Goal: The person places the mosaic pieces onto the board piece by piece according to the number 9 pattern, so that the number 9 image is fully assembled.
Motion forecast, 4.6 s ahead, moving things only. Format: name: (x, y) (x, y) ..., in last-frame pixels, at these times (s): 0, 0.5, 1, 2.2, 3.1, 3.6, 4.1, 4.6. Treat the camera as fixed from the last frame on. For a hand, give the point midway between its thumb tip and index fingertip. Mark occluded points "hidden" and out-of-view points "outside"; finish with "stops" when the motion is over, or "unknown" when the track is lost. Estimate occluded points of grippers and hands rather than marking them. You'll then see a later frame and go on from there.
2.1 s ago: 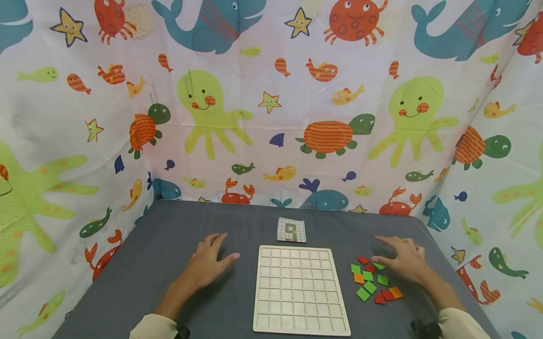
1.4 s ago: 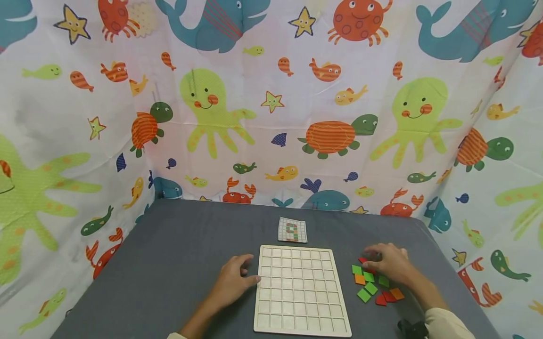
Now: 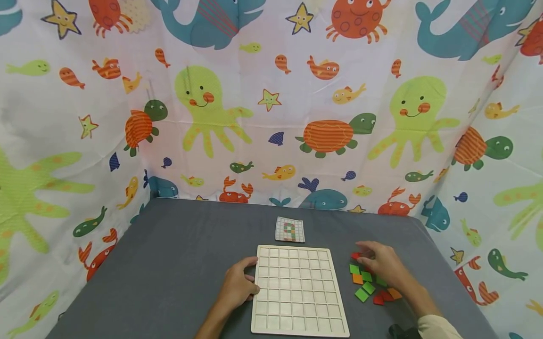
red quarter-circle tile: (356, 256) (343, 253) (322, 253) (290, 258) (285, 262) stops
right hand: (357, 252) (344, 249) (325, 248) (292, 252) (285, 256) (284, 257) (286, 256) (300, 251)

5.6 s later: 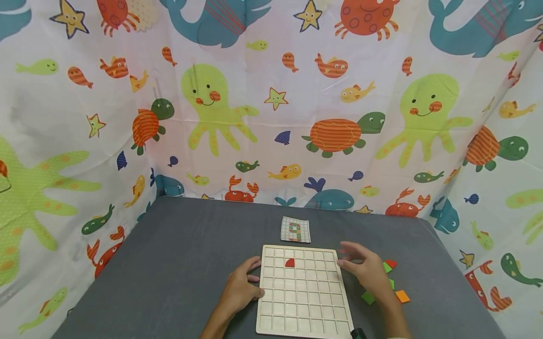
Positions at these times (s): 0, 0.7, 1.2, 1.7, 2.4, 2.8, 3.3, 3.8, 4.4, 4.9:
green square tile: (361, 270) (361, 270) (360, 270) (355, 268) (352, 266) (348, 262) (334, 260) (320, 262) (310, 265) (306, 266)
right hand: (340, 250) (356, 260) (359, 262) (358, 261) (355, 261) (352, 255) (338, 254) (323, 256) (313, 258) (308, 259)

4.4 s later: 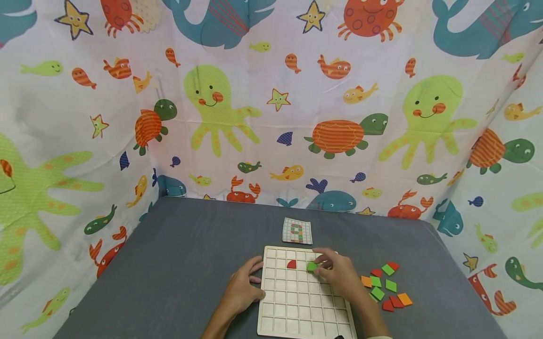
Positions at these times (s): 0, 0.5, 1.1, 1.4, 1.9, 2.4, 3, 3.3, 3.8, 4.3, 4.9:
right hand: (315, 260) (310, 260) (308, 260) (307, 260) (313, 256) (336, 250) (363, 253) (371, 257) (379, 264) stops

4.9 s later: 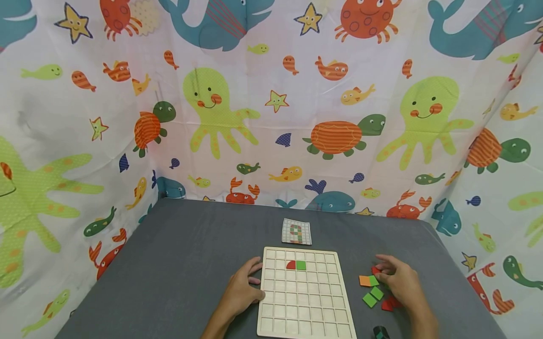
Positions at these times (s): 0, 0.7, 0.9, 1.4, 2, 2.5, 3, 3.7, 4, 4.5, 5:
red quarter-circle tile: (376, 269) (357, 263) (350, 261) (336, 262) (325, 264) (319, 267) (316, 267) (311, 266) stops
right hand: (377, 265) (358, 257) (351, 256) (336, 257) (324, 259) (318, 261) (317, 260) (314, 260) (316, 259) (330, 254) (348, 251)

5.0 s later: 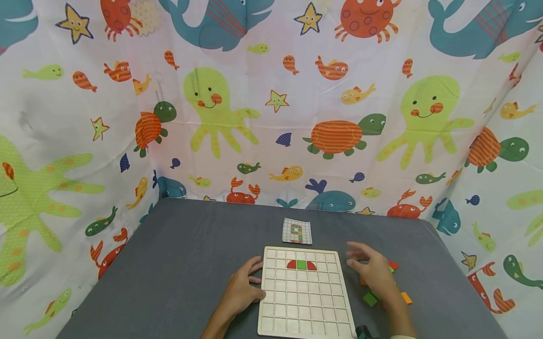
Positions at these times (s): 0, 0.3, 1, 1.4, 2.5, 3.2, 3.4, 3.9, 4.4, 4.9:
green square tile: (390, 269) (390, 269) (390, 269) (390, 269) (382, 268) (378, 267) (374, 263) (355, 258) (337, 256) (322, 261)
right hand: (348, 250) (358, 250) (378, 255) (386, 259) (383, 263) (381, 260) (377, 258) (357, 253) (340, 251) (324, 255)

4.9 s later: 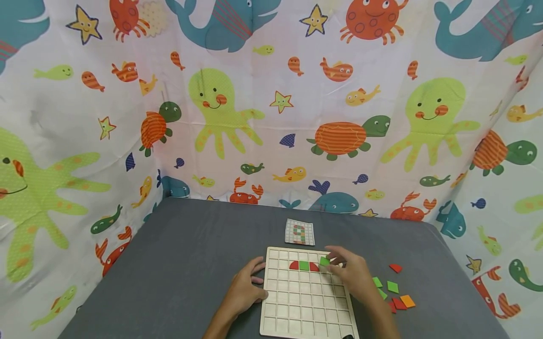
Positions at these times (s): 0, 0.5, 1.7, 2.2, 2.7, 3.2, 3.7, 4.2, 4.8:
green square tile: (325, 262) (312, 266) (299, 275) (295, 274) stops
right hand: (327, 256) (313, 261) (299, 270) (299, 269) (298, 268) (310, 262) (335, 255) (360, 258) (381, 266)

